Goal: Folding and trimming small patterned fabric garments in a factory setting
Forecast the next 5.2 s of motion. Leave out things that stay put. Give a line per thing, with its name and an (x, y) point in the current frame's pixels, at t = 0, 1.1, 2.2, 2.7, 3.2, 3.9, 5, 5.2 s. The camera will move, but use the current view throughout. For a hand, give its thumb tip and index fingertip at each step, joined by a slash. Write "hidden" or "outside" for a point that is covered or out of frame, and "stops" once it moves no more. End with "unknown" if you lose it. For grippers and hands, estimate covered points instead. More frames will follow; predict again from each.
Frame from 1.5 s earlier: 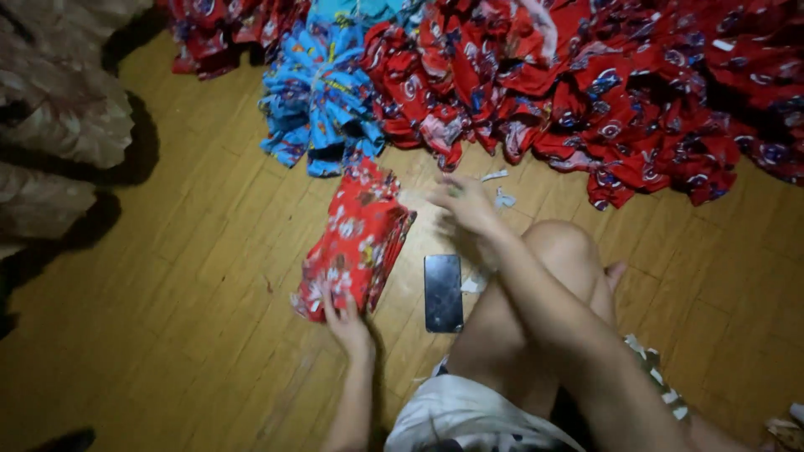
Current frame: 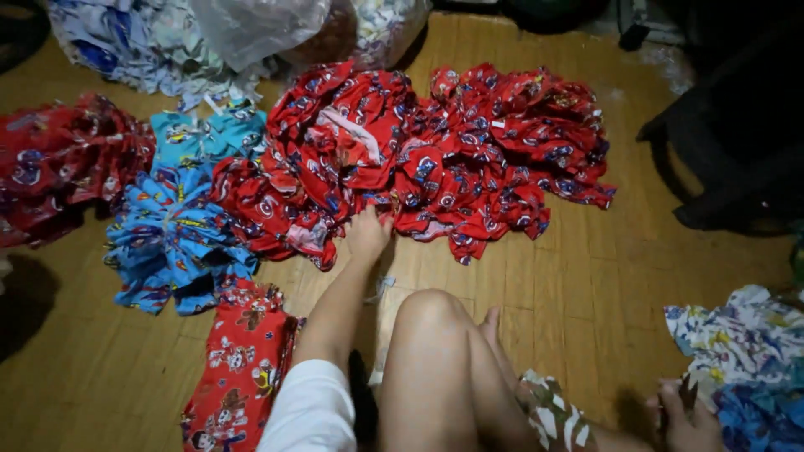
green-handled thread snips: (686, 392) (691, 438) (640, 417) outside outside outside (686, 448) (634, 431)
red superhero-print T-shirt: (374, 206) (573, 449) (561, 437) (584, 418) (581, 416) outside (594, 435) (561, 436)
left hand: (385, 220)/(374, 216) (617, 446)/(618, 420) outside/(578, 335) (626, 448)/(582, 344) (622, 451)/(593, 356) outside (576, 420)/(566, 438) (582, 429)/(583, 370)
right hand: (670, 391)/(662, 390) (626, 427)/(634, 409) (616, 416)/(617, 387) outside/(635, 438) outside/(637, 441) outside (670, 422)/(665, 412) (617, 421)/(606, 413)

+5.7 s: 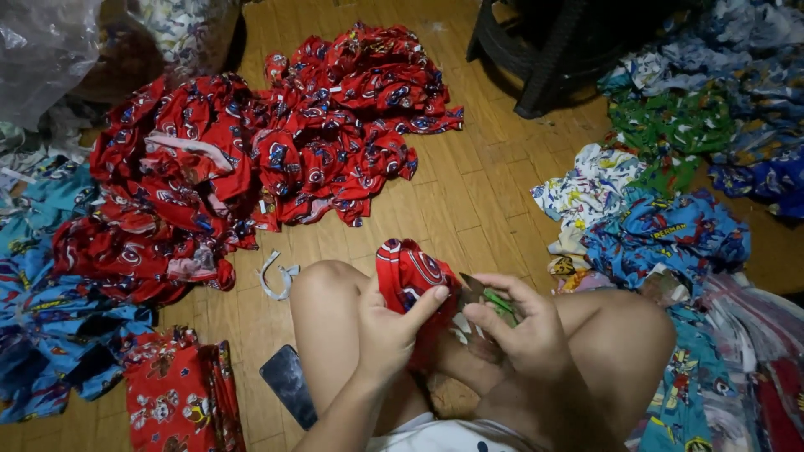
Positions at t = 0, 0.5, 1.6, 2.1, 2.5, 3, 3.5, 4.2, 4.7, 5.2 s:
green-handled thread snips: (490, 299) (498, 288) (417, 325) (448, 280) (520, 222) (606, 153) (560, 249) (554, 252) (543, 253) (550, 270)
red superhero-print T-shirt: (415, 289) (407, 298) (321, 330) (307, 330) (446, 152) (490, 226) (463, 196) (465, 214) stops
red superhero-print shorts: hidden hidden hidden hidden hidden hidden hidden (324, 205) (340, 177) (404, 309)
left hand: (439, 294)/(431, 271) (440, 304)/(432, 284) (291, 382)/(301, 385) (267, 375)/(269, 350) (268, 220)/(260, 206) (401, 160)/(407, 151) (400, 238)/(400, 228) (319, 218)/(309, 216) (336, 121)/(320, 82) (396, 227)/(403, 240)
right hand: (474, 316)/(473, 281) (480, 312)/(477, 275) (392, 339)/(396, 327) (427, 300)/(429, 287) (582, 190)/(583, 171) (587, 167)/(584, 160) (546, 251)/(553, 247) (543, 259)/(545, 246) (537, 263)/(539, 252) (461, 296)/(452, 263)

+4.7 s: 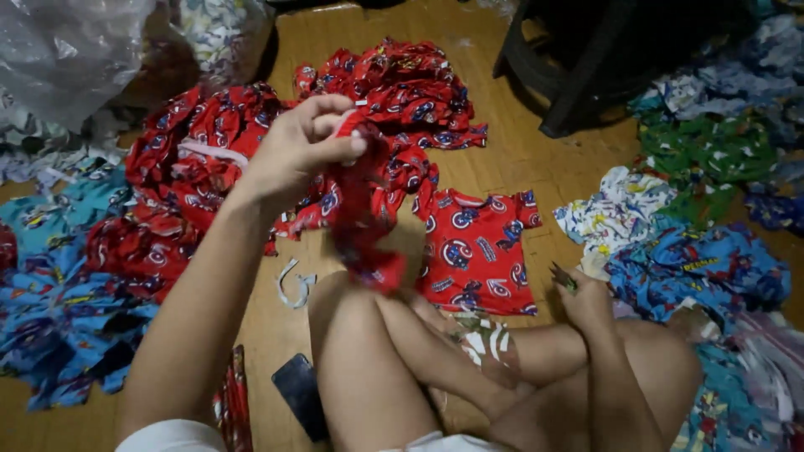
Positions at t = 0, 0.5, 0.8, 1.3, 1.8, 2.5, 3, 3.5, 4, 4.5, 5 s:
green-handled thread snips: (564, 279) (571, 303) (581, 337) hidden hidden (720, 290) (651, 206) (589, 240) outside (425, 331) (487, 294)
red superhero-print shorts: (358, 201) (415, 340) (449, 368) (463, 315) (496, 232) (535, 376) (504, 251) (475, 229) (304, 388) (347, 343) (364, 316)
left hand: (357, 147)/(343, 107) (412, 255)/(418, 268) (388, 281)/(400, 294) (380, 303)/(380, 293) (385, 259)/(377, 235) (434, 326)/(408, 313) (431, 219)/(425, 199) (390, 189)/(398, 167) (247, 349)/(238, 341) (309, 306)/(298, 288) (315, 309)/(311, 300)
right hand: (557, 289)/(560, 278) (475, 329)/(467, 293) (540, 349)/(534, 350) (595, 307)/(571, 289) (653, 265)/(632, 238) (670, 327)/(681, 325) (611, 227)/(621, 218) (541, 238)/(545, 207) outside (411, 344)/(401, 318) (417, 316)/(420, 295)

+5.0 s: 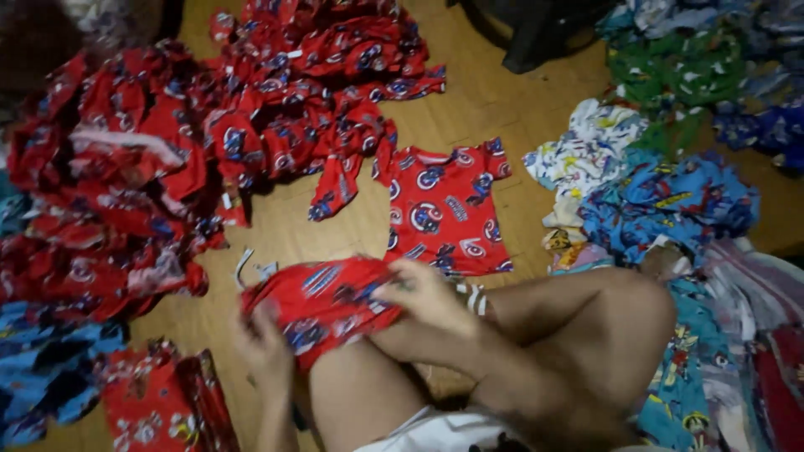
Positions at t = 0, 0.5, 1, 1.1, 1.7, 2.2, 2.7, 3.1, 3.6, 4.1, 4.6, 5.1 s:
green-handled thread snips: (452, 259) (492, 224) (520, 199) (524, 196) hidden hidden (162, 328) (372, 181) (427, 203) (475, 221) (516, 236) (508, 258)
red superhero-print T-shirt: (445, 210) (445, 210) (445, 193) (445, 178) (435, 182) (289, 250) outside outside stops
red superhero-print shorts: (324, 305) (444, 199) (442, 180) (443, 171) hidden hidden hidden hidden hidden hidden hidden hidden
red superhero-print T-shirt: (151, 281) (151, 281) (151, 281) (151, 281) (151, 281) (151, 281) (151, 281) (151, 281) (151, 281) outside (292, 324) (371, 287)
red superhero-print garment with pink lining: hidden hidden hidden hidden hidden hidden hidden hidden hidden (60, 308) (135, 314) (192, 318)
left hand: (267, 308)/(262, 298) (397, 196)/(383, 196) (400, 202)/(387, 206) (391, 187)/(387, 191) (399, 195)/(388, 198) (235, 306)/(226, 274) outside outside (158, 339)/(149, 342) outside (129, 343)/(140, 295) (321, 324)/(321, 310)
right hand: (381, 296)/(383, 272) (481, 227)/(501, 224) (505, 209)/(514, 204) (506, 182)/(510, 186) (463, 204)/(480, 214) (332, 203)/(338, 203) (148, 351)/(152, 326) (357, 200)/(358, 193) (516, 218)/(520, 222) (514, 217)/(535, 207) (500, 234)/(503, 232) (375, 316)/(383, 305)

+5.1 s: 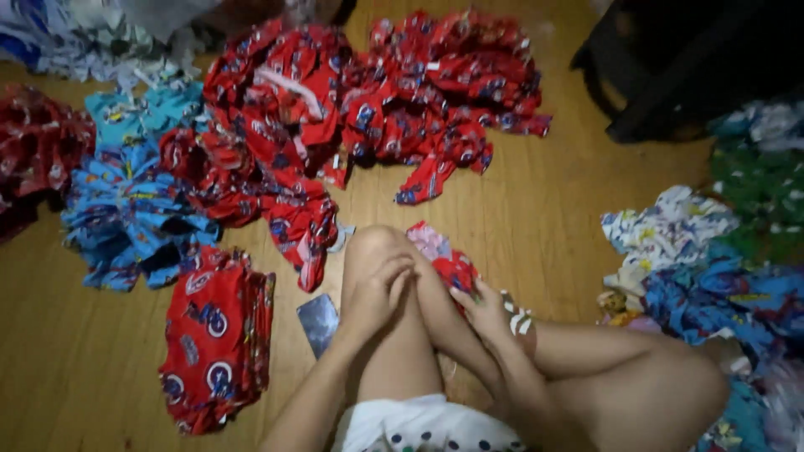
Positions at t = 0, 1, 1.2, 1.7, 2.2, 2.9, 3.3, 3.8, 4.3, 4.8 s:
green-handled thread snips: (581, 284) (552, 319) (569, 316) (552, 309) (552, 307) (552, 303) (552, 301) (662, 294) (559, 306) (522, 308)
red superhero-print T-shirt: (446, 264) (453, 338) (485, 330) (484, 307) (483, 326) (481, 271) (480, 271) (516, 299) (477, 327) (477, 259)
left hand: (407, 268)/(412, 257) (504, 302)/(516, 308) (484, 293)/(495, 302) (475, 269)/(488, 255) (496, 295)/(502, 255) (513, 288)/(506, 273) (509, 289)/(505, 276) (468, 332)/(458, 312) (465, 272)/(469, 250) (482, 255)/(459, 240)
right hand: (443, 288)/(452, 282) (523, 346)/(527, 288) (528, 338)/(537, 322) (521, 316)/(533, 301) (533, 298)/(537, 268) (532, 313)/(537, 285) (531, 313)/(540, 286) (617, 289)/(626, 276) (511, 318)/(514, 301) (479, 304)/(496, 280)

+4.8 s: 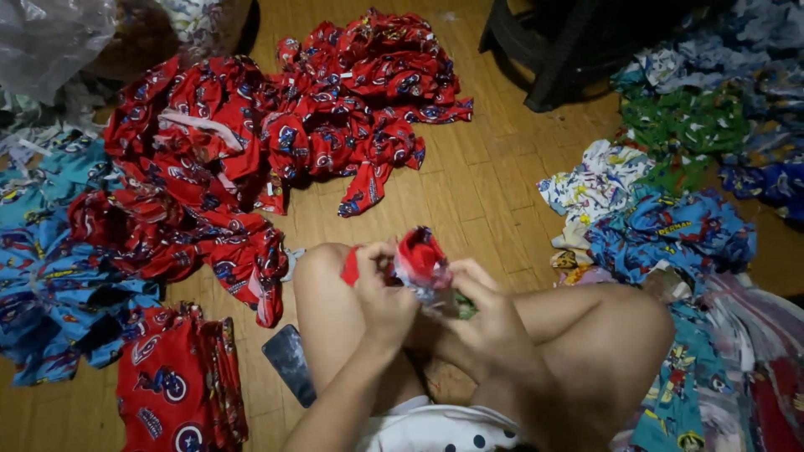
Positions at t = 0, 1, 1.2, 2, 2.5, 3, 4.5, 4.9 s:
green-handled thread snips: (462, 305) (505, 279) (475, 270) (476, 294) (491, 294) hidden hidden hidden
red superhero-print T-shirt: (415, 266) (444, 301) (428, 305) (404, 279) (410, 279) (360, 302) (474, 198) (478, 220)
left hand: (418, 260)/(391, 252) (419, 299)/(429, 296) (425, 291)/(419, 250) (435, 296)/(429, 285) (438, 302)/(435, 283) (338, 266)/(326, 251) (332, 172)/(337, 166) (390, 157)/(400, 142)
right hand: (422, 312)/(433, 284) (494, 258)/(491, 262) (454, 279)/(454, 279) (456, 310)/(463, 279) (469, 307)/(473, 273) (470, 222)/(474, 223) (619, 212)/(625, 215) (601, 173)/(603, 165)

